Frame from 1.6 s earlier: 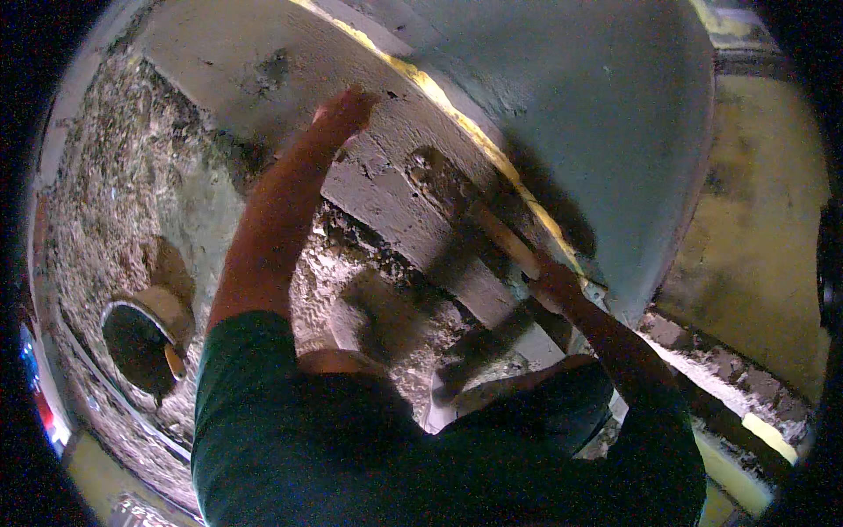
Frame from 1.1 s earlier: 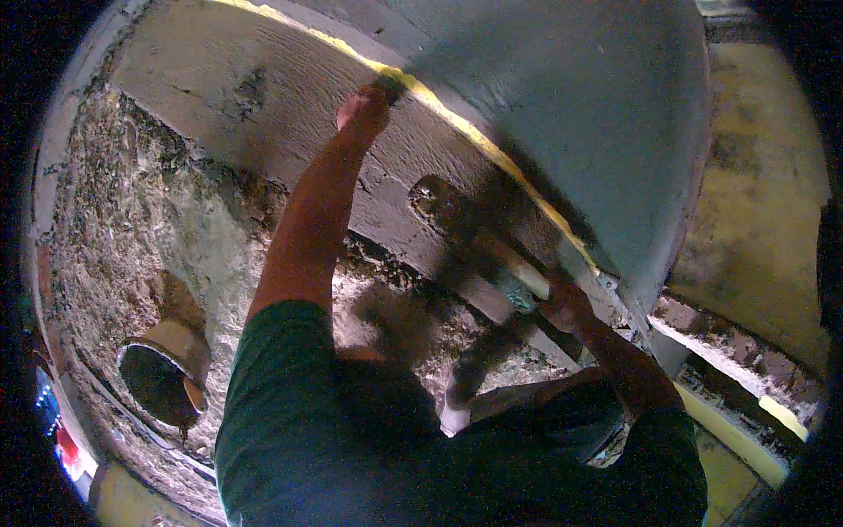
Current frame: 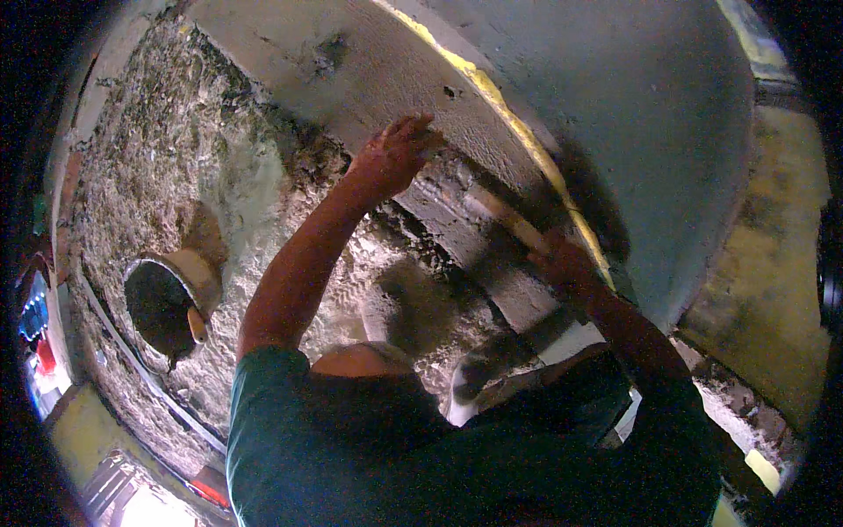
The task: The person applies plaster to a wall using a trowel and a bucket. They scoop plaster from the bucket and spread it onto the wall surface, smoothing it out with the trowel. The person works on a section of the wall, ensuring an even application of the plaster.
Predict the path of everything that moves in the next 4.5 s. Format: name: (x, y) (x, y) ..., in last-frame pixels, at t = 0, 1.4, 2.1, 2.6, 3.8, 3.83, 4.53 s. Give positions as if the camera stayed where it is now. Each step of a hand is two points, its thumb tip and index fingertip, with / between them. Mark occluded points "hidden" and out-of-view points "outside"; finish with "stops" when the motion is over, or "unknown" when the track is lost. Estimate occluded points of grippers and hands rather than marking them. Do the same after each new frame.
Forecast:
long wooden plastering float: (507, 231) (537, 251) (498, 187) (469, 162) (460, 183) (474, 193) (497, 261)
left hand: (417, 159)/(431, 135) (428, 90)/(423, 78) (331, 169)/(329, 159) (347, 167)/(345, 154) (358, 166)/(355, 154) (357, 166)/(354, 153) (366, 174)/(365, 163)
right hand: (530, 257)/(544, 241) (558, 286)/(573, 272) (510, 195)/(524, 173) (484, 183)/(494, 159) (488, 206)/(497, 186) (495, 217)/(503, 196) (510, 279)/(520, 259)

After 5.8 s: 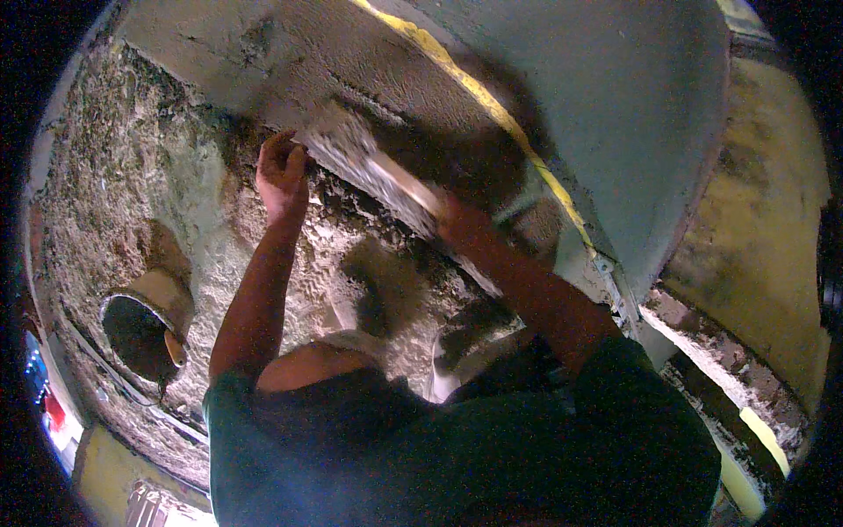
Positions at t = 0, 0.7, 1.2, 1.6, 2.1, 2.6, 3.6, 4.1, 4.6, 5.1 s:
long wooden plastering float: (406, 192) (407, 157) (413, 138) (429, 186) (412, 139) (412, 80) (403, 147) (470, 209) (350, 102) (288, 60)
left hand: (298, 150)/(293, 134) (298, 154)/(293, 138) (293, 160)/(287, 146) (274, 159)/(267, 145) (276, 148)/(268, 132) (294, 140)/(286, 124) (287, 184)/(281, 169) (370, 260)/(360, 242) (443, 343)/(441, 318) (334, 276)/(344, 261)
right hand: (441, 214)/(440, 188) (441, 177)/(443, 154) (441, 168)/(447, 139) (463, 209)/(455, 183) (447, 168)/(447, 140) (445, 107)/(451, 79) (439, 160)/(440, 126) (491, 236)/(499, 204) (380, 129)/(405, 105) (309, 76)/(324, 56)

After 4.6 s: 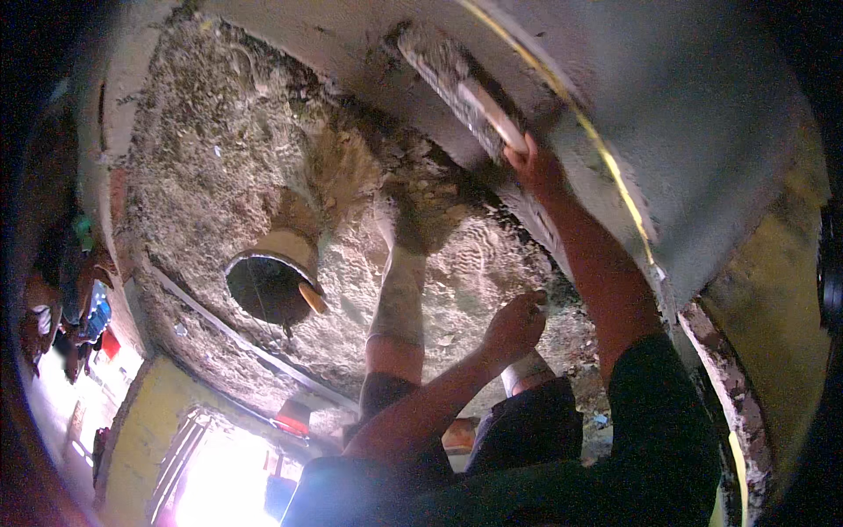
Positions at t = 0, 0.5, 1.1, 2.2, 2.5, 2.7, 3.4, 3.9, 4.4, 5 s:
long wooden plastering float: (487, 121) (423, 63) (403, 62) (440, 43) (465, 76) (447, 34) (421, 68) (381, 31) (476, 100) (416, 57)
left hand: (542, 317)/(542, 300) (502, 276)/(504, 265) (489, 260)/(489, 246) (493, 269)/(493, 253) (488, 251)/(486, 235) (501, 262)/(499, 243) (498, 254)/(494, 236) (480, 243)/(478, 226) (491, 254)/(489, 237) (501, 253)/(496, 233)
right hand: (511, 150)/(530, 131) (447, 85)/(459, 68) (421, 77)/(435, 59) (449, 62)/(469, 56) (478, 102)/(496, 90) (456, 49)/(478, 38) (438, 84)/(451, 64) (385, 39)/(398, 19) (496, 134)/(513, 122) (440, 77)/(452, 60)

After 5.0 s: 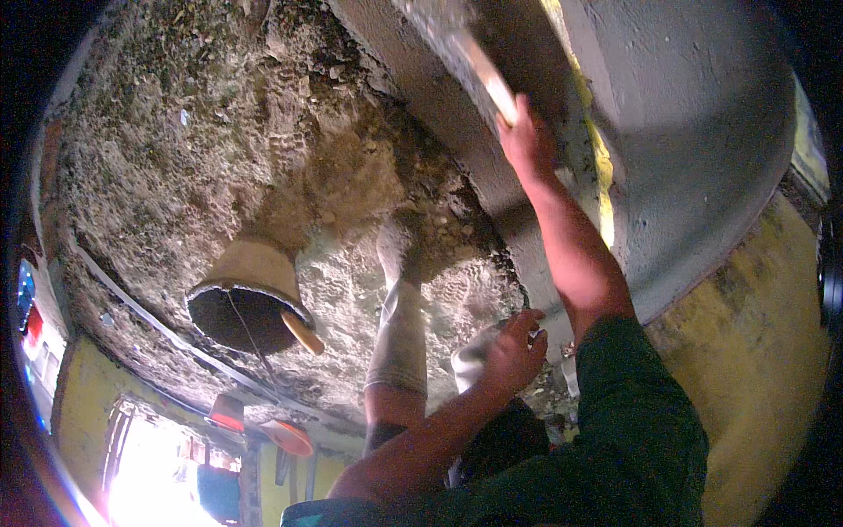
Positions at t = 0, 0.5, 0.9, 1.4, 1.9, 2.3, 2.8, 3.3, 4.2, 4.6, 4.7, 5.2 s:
long wooden plastering float: (482, 82) (479, 87) (445, 33) (478, 106) (495, 40) (467, 109) (481, 22) (537, 128) (558, 248) (553, 319) (553, 333) (515, 417)
left hand: (543, 335)/(539, 315) (548, 334)/(544, 316) (538, 332)/(534, 311) (546, 324)/(540, 302) (534, 321)/(529, 300) (538, 328)/(536, 306) (525, 341)/(527, 324) (523, 351)/(521, 337) (494, 368)/(493, 357) (482, 372)/(483, 363) (482, 375)/(483, 367) (482, 390)/(486, 379)
right hand: (501, 116)/(520, 103) (492, 121)/(517, 112) (442, 32)/(467, 23) (490, 132)/(511, 121) (484, 45)/(507, 39) (482, 137)/(505, 120) (484, 42)/(506, 35) (535, 157)/(554, 150) (556, 266)/(566, 261) (545, 337)/(556, 330) (542, 356)/(554, 347) (512, 424)/(509, 422)

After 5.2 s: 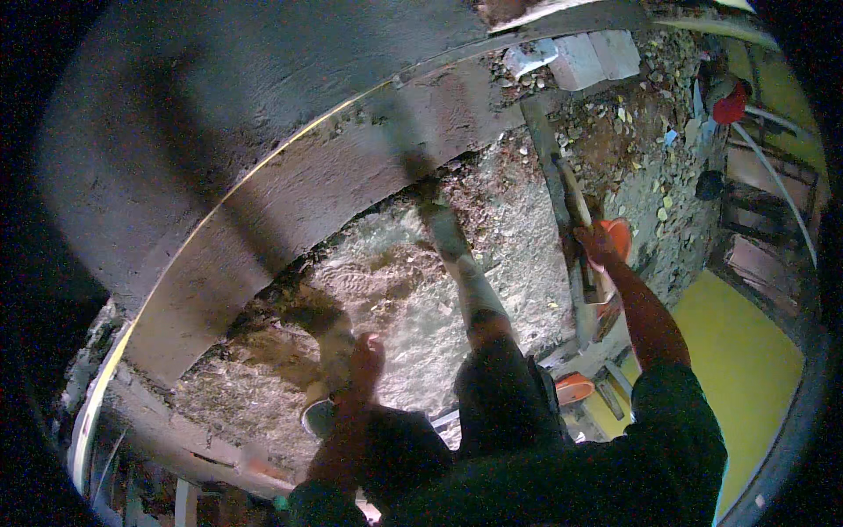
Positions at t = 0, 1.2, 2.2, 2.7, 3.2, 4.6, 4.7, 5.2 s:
long wooden plastering float: (569, 221) (250, 369) (211, 321) (234, 288) (272, 256) (415, 171) (414, 171) (504, 163)
left hand: (376, 344)/(371, 333) (262, 350)/(270, 356) (200, 312)/(188, 309) (228, 279)/(216, 290) (281, 245)/(274, 250) (434, 169)/(415, 174) (434, 170)/(415, 173) (511, 172)/(491, 160)
right hand: (572, 234)/(577, 229) (321, 377)/(307, 362) (421, 339)/(421, 330) (444, 337)/(443, 329) (466, 330)/(462, 322) (517, 291)/(510, 288) (517, 290)/(510, 288) (504, 319)/(489, 309)

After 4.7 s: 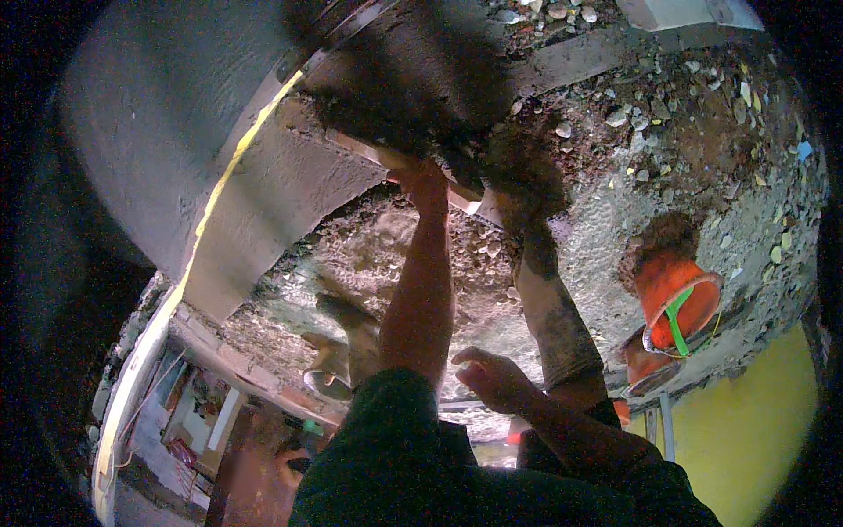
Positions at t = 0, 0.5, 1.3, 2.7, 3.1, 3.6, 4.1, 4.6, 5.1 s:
long wooden plastering float: (402, 161) (518, 162) (339, 235) (403, 225) (398, 201) (458, 227) (651, 225) (673, 159) (635, 256)
left hand: (430, 158)/(406, 162) (529, 178)/(497, 155) (325, 227)/(310, 232) (416, 255)/(390, 245) (406, 214)/(390, 201) (458, 267)/(446, 246) (531, 244)/(526, 222) (477, 186)/(461, 169) (364, 400)/(356, 388)
right hand: (462, 375)/(459, 365) (467, 381)/(455, 362) (446, 388)/(449, 374) (448, 401)/(447, 393) (445, 407)/(444, 398) (473, 349)/(476, 344) (630, 263)/(628, 254) (667, 229)/(682, 202) (705, 411)/(737, 346)

